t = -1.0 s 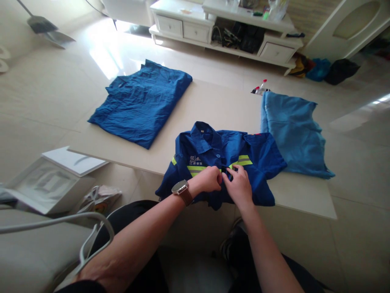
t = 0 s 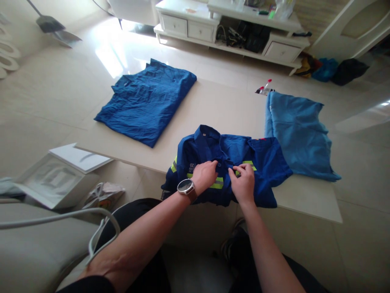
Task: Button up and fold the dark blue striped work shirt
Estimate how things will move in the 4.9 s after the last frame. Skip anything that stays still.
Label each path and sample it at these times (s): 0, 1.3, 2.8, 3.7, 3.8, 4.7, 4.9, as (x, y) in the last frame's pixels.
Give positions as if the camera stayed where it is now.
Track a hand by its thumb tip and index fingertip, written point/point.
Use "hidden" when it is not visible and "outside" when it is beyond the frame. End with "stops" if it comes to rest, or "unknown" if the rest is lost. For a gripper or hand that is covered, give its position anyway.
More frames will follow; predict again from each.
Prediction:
left hand: (217, 173)/(218, 166) (222, 169)/(225, 169) (228, 165)/(229, 168) (228, 164)/(227, 167) (229, 164)/(227, 167) (223, 170)/(225, 166) (223, 172)/(223, 168)

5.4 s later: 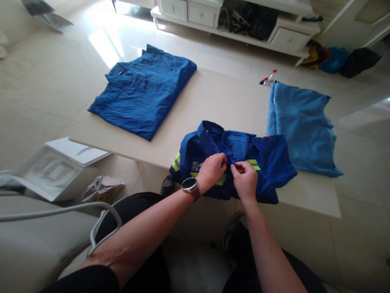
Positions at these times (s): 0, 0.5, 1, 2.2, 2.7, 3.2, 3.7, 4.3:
dark blue work shirt with yellow stripes: (229, 164) (230, 164) (230, 163) (227, 167) (228, 173) (221, 176) (250, 232) (232, 140)
left hand: (224, 165)/(227, 165) (225, 166)/(226, 169) (225, 164)/(228, 166) (189, 152)/(190, 137) (192, 149)/(199, 145) (151, 132)/(156, 133) (148, 149)/(122, 154) (205, 41)/(194, 18)
right hand: (232, 164)/(233, 166) (232, 163)/(233, 167) (232, 165)/(232, 165) (233, 167)/(233, 169) (264, 154)/(266, 142) (358, 152)/(348, 149) outside (308, 77)/(333, 53)

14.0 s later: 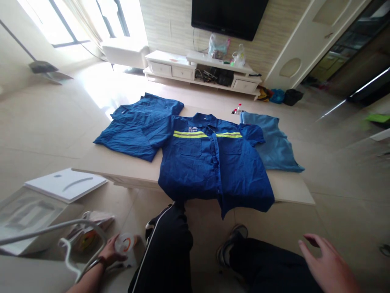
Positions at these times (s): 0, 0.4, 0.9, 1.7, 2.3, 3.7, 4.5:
plastic bottle with orange-rimmed top: (128, 248) (121, 264) outside hidden hidden hidden hidden
left hand: (122, 255)/(123, 238) (134, 233)/(134, 229) (178, 267)/(178, 235) (214, 184)/(212, 176) (212, 185)/(213, 175) (214, 187)/(215, 177) (216, 194)/(214, 192)
right hand: (301, 242)/(305, 240) (287, 235)/(286, 234) (305, 272)/(300, 268) (221, 192)/(220, 182) (214, 194)/(213, 180) (221, 186)/(221, 180) (216, 154)/(216, 148)

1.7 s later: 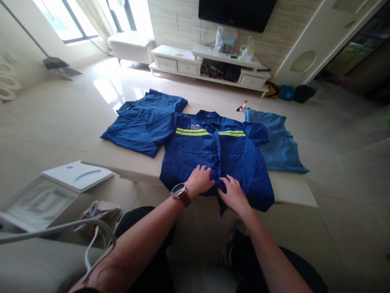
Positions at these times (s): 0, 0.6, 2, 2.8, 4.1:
dark blue work shirt with yellow stripes: (218, 159) (215, 157) (213, 158) (210, 162) (207, 164)
left hand: (213, 182)/(212, 174) (211, 182)/(213, 172) (213, 185)/(215, 175) (215, 191)/(213, 189) (218, 187)/(215, 189)
right hand: (220, 190)/(220, 180) (213, 192)/(213, 177) (221, 184)/(221, 178) (217, 152)/(217, 146) unknown

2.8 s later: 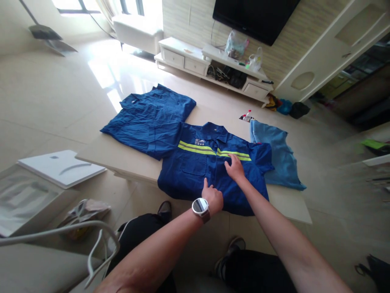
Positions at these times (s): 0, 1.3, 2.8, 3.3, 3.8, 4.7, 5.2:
dark blue work shirt with yellow stripes: (215, 169) (214, 173) (203, 167) (199, 166) (193, 171) (209, 172) (212, 172)

